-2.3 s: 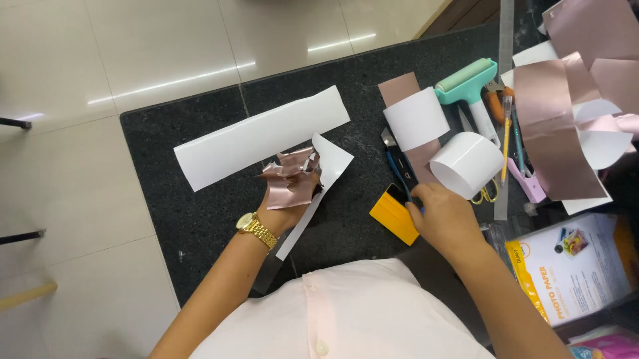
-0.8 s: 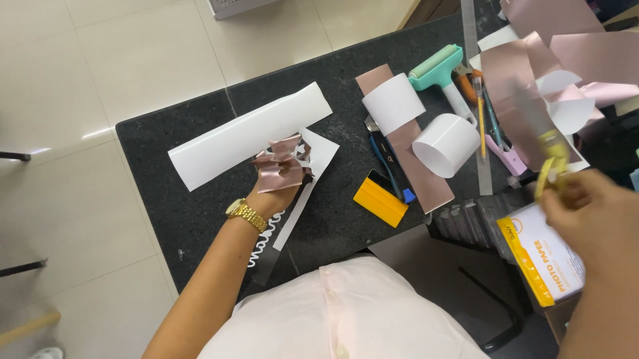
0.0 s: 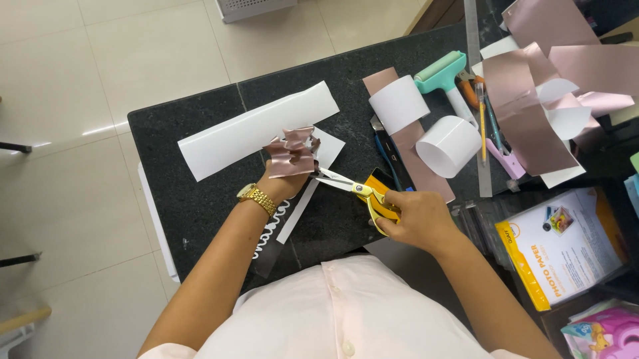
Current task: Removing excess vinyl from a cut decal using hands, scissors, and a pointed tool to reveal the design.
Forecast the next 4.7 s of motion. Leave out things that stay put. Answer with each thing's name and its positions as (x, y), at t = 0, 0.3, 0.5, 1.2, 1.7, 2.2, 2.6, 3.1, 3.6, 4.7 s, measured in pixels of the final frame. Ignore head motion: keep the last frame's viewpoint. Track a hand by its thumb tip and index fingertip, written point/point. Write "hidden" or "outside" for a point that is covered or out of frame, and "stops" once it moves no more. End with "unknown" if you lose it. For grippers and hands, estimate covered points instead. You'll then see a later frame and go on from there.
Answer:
gold-handled scissors: (359, 189) (357, 187) (357, 183) (390, 182) (375, 147) (363, 140) stops
clear decal sheet with white lettering: (290, 209) (288, 209) (287, 205) (292, 208) (292, 204) (294, 212) (303, 185) (307, 177) (306, 182) (258, 203)
crumpled rose-gold vinyl scrap: (292, 155) (292, 157) (292, 155) (288, 156) (283, 152) (307, 152) (333, 144) (334, 149) (340, 153) (320, 156)
left hand: (306, 160)/(304, 157) (310, 158)/(307, 154) (310, 157)/(308, 153) (311, 161)/(310, 155) (325, 156)/(319, 154) (327, 168)/(314, 168) (304, 177)/(309, 177) (300, 177)/(312, 163) (300, 180)/(315, 164) (302, 177)/(307, 178)
right hand: (376, 219)/(387, 208) (371, 217)/(381, 205) (372, 212)/(379, 203) (402, 214)/(406, 207) (377, 176)/(380, 171) (309, 157)/(310, 145) (338, 142)/(327, 133) (326, 148)/(323, 140) (334, 151)/(326, 135) (320, 174)/(317, 172)

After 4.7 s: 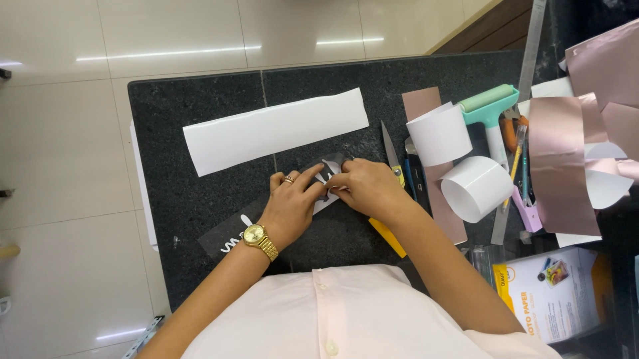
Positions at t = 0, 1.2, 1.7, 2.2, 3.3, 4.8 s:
gold-handled scissors: (396, 172) (396, 172) (396, 172) (396, 172) (396, 172) (410, 190)
clear decal sheet with white lettering: (262, 212) (263, 208) (264, 207) (265, 205) (313, 202) (285, 230)
crumpled rose-gold vinyl scrap: (337, 172) (358, 185) (358, 185) (361, 188) (357, 171) (322, 148)
left hand: (314, 193)/(320, 195) (324, 200)/(326, 197) (323, 197)/(332, 171) (324, 198)/(335, 168) (306, 188)/(306, 188) (306, 187)/(320, 169)
right hand: (334, 192)/(331, 188) (353, 185)/(346, 163) (358, 173)/(352, 162) (361, 184)/(358, 172) (364, 160)/(366, 150) (387, 212)/(396, 199)

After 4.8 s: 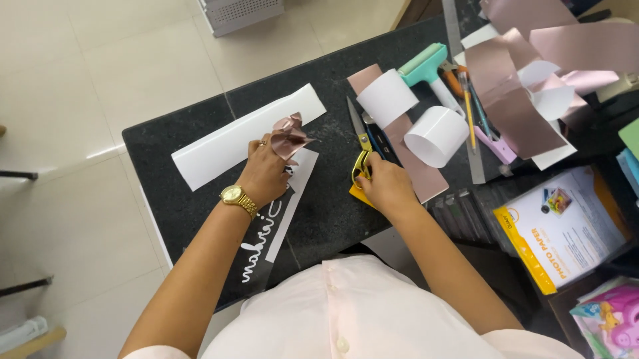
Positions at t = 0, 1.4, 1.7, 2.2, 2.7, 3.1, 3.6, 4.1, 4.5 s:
gold-handled scissors: (364, 143) (337, 186) (341, 181) (331, 171) (322, 164) (345, 163) (363, 139) (368, 155) (368, 155)
clear decal sheet with white lettering: (278, 217) (271, 218) (269, 217) (268, 212) (266, 208) (263, 203) (264, 207) (283, 201) (295, 199)
crumpled rose-gold vinyl scrap: (290, 138) (292, 132) (287, 127) (277, 112) (281, 110) (277, 111) (293, 128) (373, 96) (399, 98)
left hand: (287, 175)/(293, 155) (287, 176)/(292, 157) (288, 173)/(300, 132) (289, 177)/(303, 110) (289, 178)/(303, 110) (291, 178)/(298, 106) (291, 175)/(297, 135) (287, 180)/(290, 185) (293, 193)/(300, 189)
right hand: (364, 178)/(368, 164) (355, 212)/(345, 195) (360, 208)/(351, 192) (347, 201)/(341, 185) (337, 195)/(331, 179) (357, 196)/(346, 174) (358, 175)/(358, 151) (392, 83)/(385, 57) (376, 111)/(390, 72)

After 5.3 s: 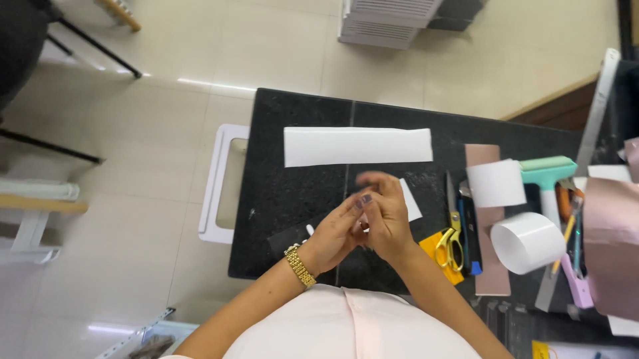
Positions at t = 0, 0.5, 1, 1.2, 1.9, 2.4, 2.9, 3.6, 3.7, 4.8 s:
clear decal sheet with white lettering: (315, 231) (315, 231) (315, 231) (315, 231) (315, 231) (346, 225) (371, 204) (363, 229) (360, 241) (362, 230)
crumpled rose-gold vinyl scrap: (363, 221) (204, 209) (214, 205) (216, 203) hidden hidden hidden hidden hidden hidden
left hand: (367, 201)/(379, 189) (201, 203)/(185, 201) (210, 199)/(202, 196) (213, 202)/(205, 196) (224, 186)/(204, 178) (313, 197)/(316, 189) (367, 164)/(375, 150) (326, 187)/(325, 184) (322, 191)/(321, 184) (312, 180)/(317, 166)
right hand: (368, 194)/(356, 207) (376, 191)/(372, 157) (409, 234)/(406, 217) (428, 246)/(427, 229) (426, 238)/(424, 228) (407, 219)/(418, 192) (413, 166)/(426, 157) (321, 184)/(323, 171) (320, 183)/(319, 178) (327, 173)/(331, 169)

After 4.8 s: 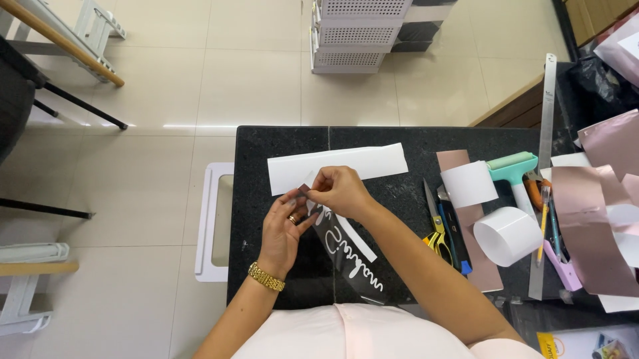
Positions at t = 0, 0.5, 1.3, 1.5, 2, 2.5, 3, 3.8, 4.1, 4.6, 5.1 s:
left hand: (294, 205)/(299, 191) (296, 202)/(295, 203) (294, 209)/(290, 209) (297, 209)/(295, 207) (309, 212)/(304, 204) (310, 214)/(302, 207) (312, 214)/(309, 200) (309, 209)/(305, 201) (310, 210)/(306, 205) (310, 215)/(314, 198) (312, 212)/(316, 202)
right hand: (308, 196)/(311, 193) (308, 200)/(304, 194) (321, 205)/(321, 187) (316, 206)/(316, 196) (314, 208)/(313, 196) (318, 210)/(318, 199) (318, 204)/(322, 203) (321, 205)/(318, 193) (321, 197)/(321, 198) (324, 204)/(324, 202) (324, 212)/(315, 213)

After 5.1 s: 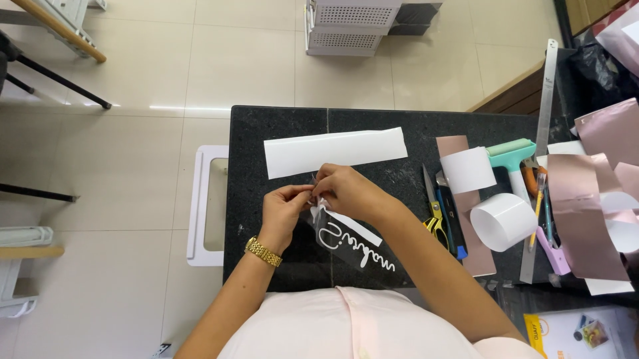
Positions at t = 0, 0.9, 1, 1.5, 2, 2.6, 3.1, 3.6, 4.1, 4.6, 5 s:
left hand: (311, 195)/(315, 185) (307, 198)/(312, 187) (306, 198)/(312, 186) (308, 199)/(310, 188) (305, 197)/(304, 193) (303, 198)/(307, 191) (304, 198)/(308, 189) (310, 202)/(313, 189) (310, 204)/(308, 188) stops
right hand: (324, 195)/(314, 196) (326, 196)/(314, 197) (327, 194)/(311, 197) (326, 199)/(320, 203) (323, 201)/(312, 199) (318, 203)/(311, 192) (327, 198)/(317, 189) (315, 190)/(330, 193) (324, 190)/(340, 196) (336, 199)/(336, 181) (339, 199)/(336, 191)

